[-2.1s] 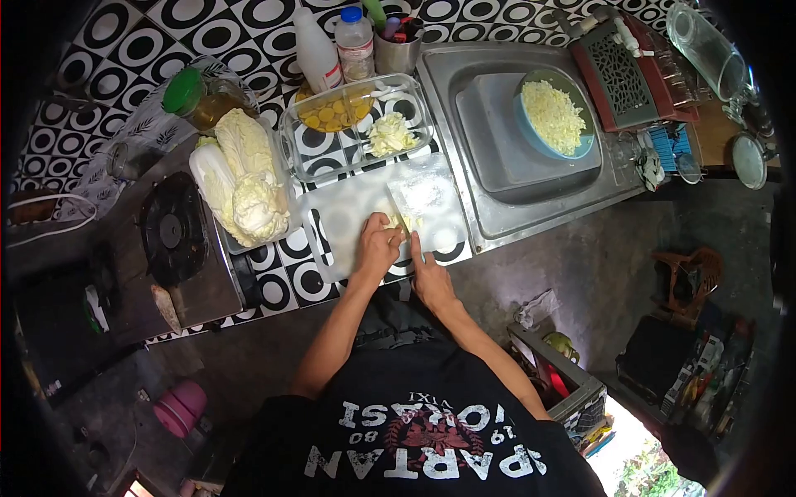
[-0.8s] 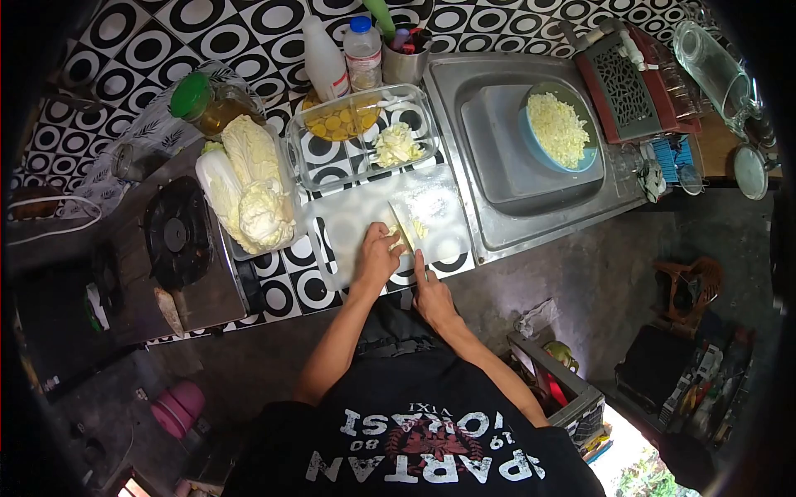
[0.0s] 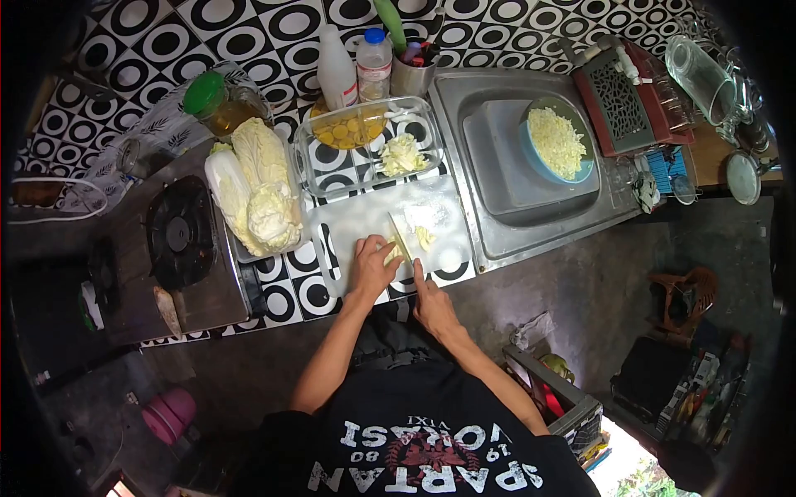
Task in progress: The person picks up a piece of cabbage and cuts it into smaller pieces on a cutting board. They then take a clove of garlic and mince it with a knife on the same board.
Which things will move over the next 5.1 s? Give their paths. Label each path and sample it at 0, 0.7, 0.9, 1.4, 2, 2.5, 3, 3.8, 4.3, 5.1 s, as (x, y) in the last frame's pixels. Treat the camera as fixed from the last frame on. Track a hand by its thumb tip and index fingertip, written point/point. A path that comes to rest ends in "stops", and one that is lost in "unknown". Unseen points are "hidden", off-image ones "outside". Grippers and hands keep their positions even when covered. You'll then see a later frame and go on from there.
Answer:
kitchen knife with blue handle: (407, 250) (413, 244) (406, 243) (400, 246) (404, 247) (393, 249) (396, 253) (384, 238) (398, 232) (469, 209)
pale cabbage piece: (393, 250) (393, 248) (389, 251) (389, 248) (388, 251) (387, 253) (389, 251) (413, 234) stops
left hand: (399, 259)/(395, 245) (397, 260)/(393, 246) (397, 260)/(391, 243) (396, 258)/(390, 246) (392, 262)/(387, 247) (387, 259)/(383, 252) (387, 258)/(384, 252) (380, 257)/(379, 256) (379, 263)/(378, 258) (405, 242)/(367, 250)
right hand: (419, 305)/(420, 260) (425, 296)/(421, 255) (423, 293)/(420, 254) (415, 294)/(413, 255) (418, 297)/(418, 256) (406, 297)/(403, 258) (413, 299)/(408, 260) (400, 287)/(395, 246) (426, 276)/(412, 238) (489, 232)/(481, 203)

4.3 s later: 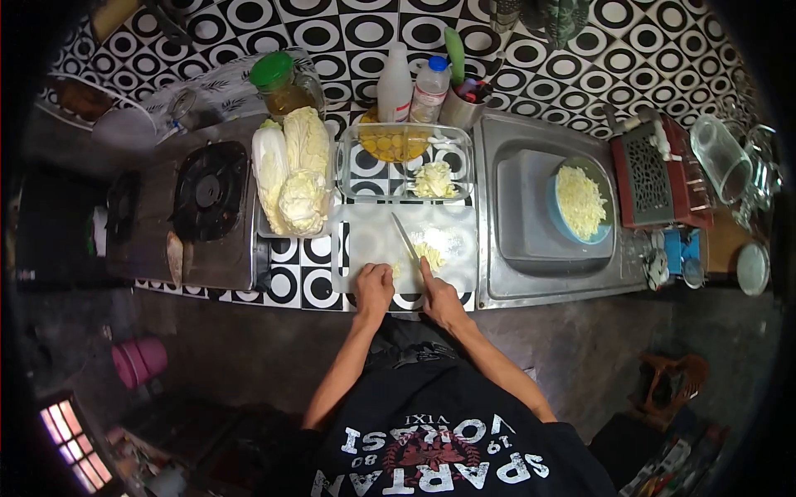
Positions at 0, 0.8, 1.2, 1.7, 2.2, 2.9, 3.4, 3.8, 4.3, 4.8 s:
kitchen knife with blue handle: (413, 250) (484, 245) (481, 239) (492, 237) (502, 239) (491, 242) (502, 240) (509, 240) stops
pale cabbage piece: (427, 255) (422, 258) (424, 258) (424, 234) (419, 187) (426, 183) (426, 183) hidden hidden hidden
left hand: (387, 274)/(389, 269) (417, 261)/(380, 258) (438, 261)/(417, 248) (434, 238)/(426, 237) (434, 191)/(413, 185) (445, 266)/(436, 258) (443, 234)/(436, 231) (442, 189)/(439, 173) (439, 181)/(426, 174) (443, 183)/(436, 174)
right hand: (428, 298)/(425, 258) (497, 271)/(496, 242) (496, 267)/(493, 239) (504, 264)/(502, 239) (511, 267)/(513, 242) (506, 271)/(503, 245) (512, 269)/(512, 244) (517, 269)/(518, 243) stops

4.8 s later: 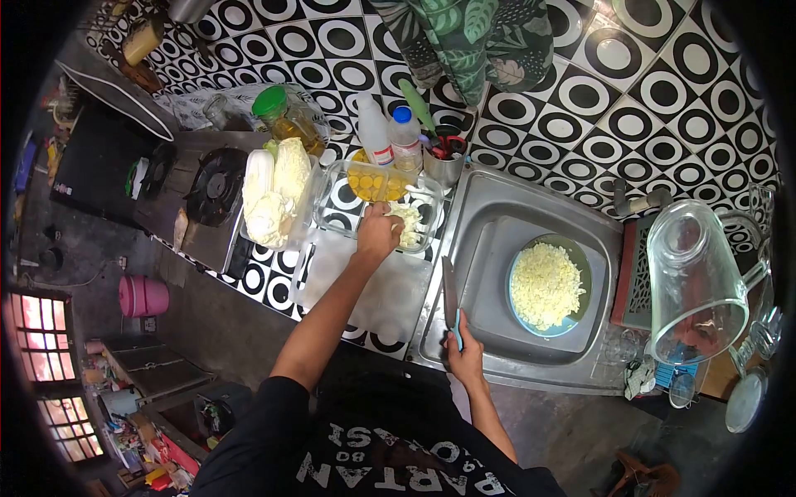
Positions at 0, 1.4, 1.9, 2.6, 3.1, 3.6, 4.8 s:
kitchen knife with blue handle: (451, 304) (443, 301) (444, 305) (401, 316) (368, 313) (370, 321) (374, 308)
white garlic clove: hidden (390, 215) (383, 215) (346, 272) (332, 282) (362, 272) (357, 292)
left hand: (403, 232)/(399, 222) (400, 223)/(391, 213) (386, 216)/(385, 212) (348, 276)/(348, 273) (338, 291)/(338, 275) (357, 280)/(364, 263) (349, 295)/(352, 290)
right hand: (452, 334)/(462, 310) (445, 333)/(453, 308) (445, 336)/(453, 310) (404, 348)/(411, 322) (359, 345)/(374, 327) (363, 353)/(375, 344) (366, 339)/(377, 341)

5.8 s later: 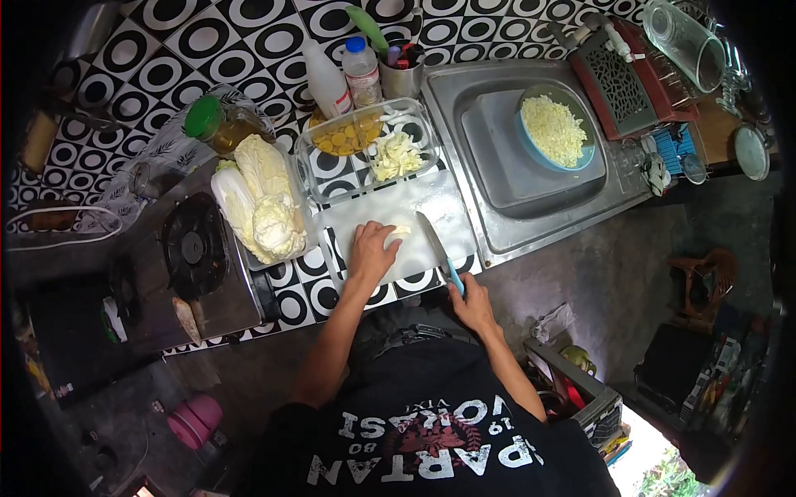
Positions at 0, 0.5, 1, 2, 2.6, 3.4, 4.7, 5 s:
kitchen knife with blue handle: (440, 253) (446, 253) (438, 254) (428, 252) (419, 239) (422, 246) (416, 243) (421, 251)
white garlic clove: (399, 230) (402, 228) (407, 239) (411, 236) (413, 238) (411, 240) (404, 241) (400, 243)
left hand: (398, 243)/(393, 230) (399, 235)/(396, 230) (407, 246)/(403, 241) (409, 243)/(410, 239) (408, 244)/(411, 239) (409, 242)/(408, 237) stops
right hand: (452, 285)/(457, 284) (461, 283)/(466, 280) (454, 284)/(457, 281) (449, 286)/(455, 284) (437, 279)/(445, 270) (436, 285)/(445, 281) (434, 282)/(441, 274) (435, 295)/(443, 285)

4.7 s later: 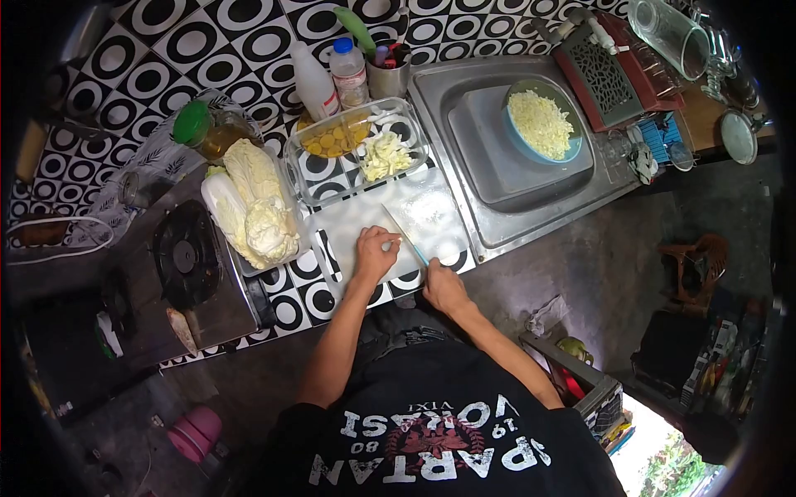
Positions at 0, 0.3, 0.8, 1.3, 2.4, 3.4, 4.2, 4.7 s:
left hand: (397, 243)/(397, 237) (397, 244)/(396, 238) (395, 244)/(396, 239) (395, 244)/(395, 239) (391, 245)/(390, 240) (390, 245)/(390, 242) (388, 257)/(388, 249) (386, 257)/(387, 252)
right hand: (428, 279)/(435, 272) (430, 292)/(438, 282) (419, 279)/(427, 268) (417, 275)/(426, 272) (413, 280)/(423, 266) (418, 294)/(428, 279) (414, 293)/(425, 278) (409, 287)/(419, 272)

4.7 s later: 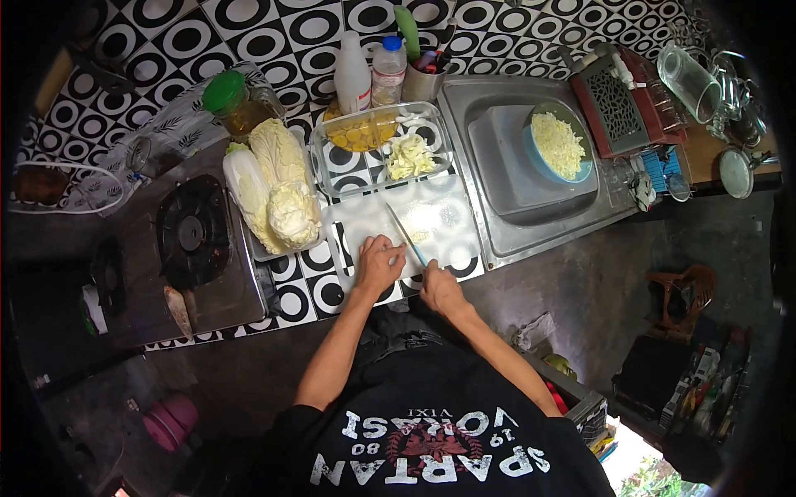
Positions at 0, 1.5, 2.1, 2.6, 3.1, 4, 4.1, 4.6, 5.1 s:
kitchen knife with blue handle: (410, 241) (409, 242) (431, 247) (458, 235) (477, 221) (480, 212) (480, 214) (457, 234) (437, 254)
white garlic clove: (405, 246) (439, 222) stops
white garlic clove: hidden hidden hidden hidden hidden (409, 161) (409, 162) (416, 246) (416, 247)
left hand: (402, 255)/(403, 251) (381, 255)/(388, 239) (382, 251)/(384, 244) (421, 242)/(420, 235) (456, 227)/(448, 215) (411, 165)/(408, 160) (410, 167)/(406, 163) (420, 251)/(417, 242) (419, 249)/(417, 245)
right hand: (422, 287)/(432, 273) (416, 287)/(426, 277) (448, 280)/(455, 276) (480, 257)/(485, 259) (495, 245)/(498, 251) (501, 236)/(502, 238) (502, 238)/(502, 240) (478, 265)/(480, 267) (452, 294)/(454, 269)

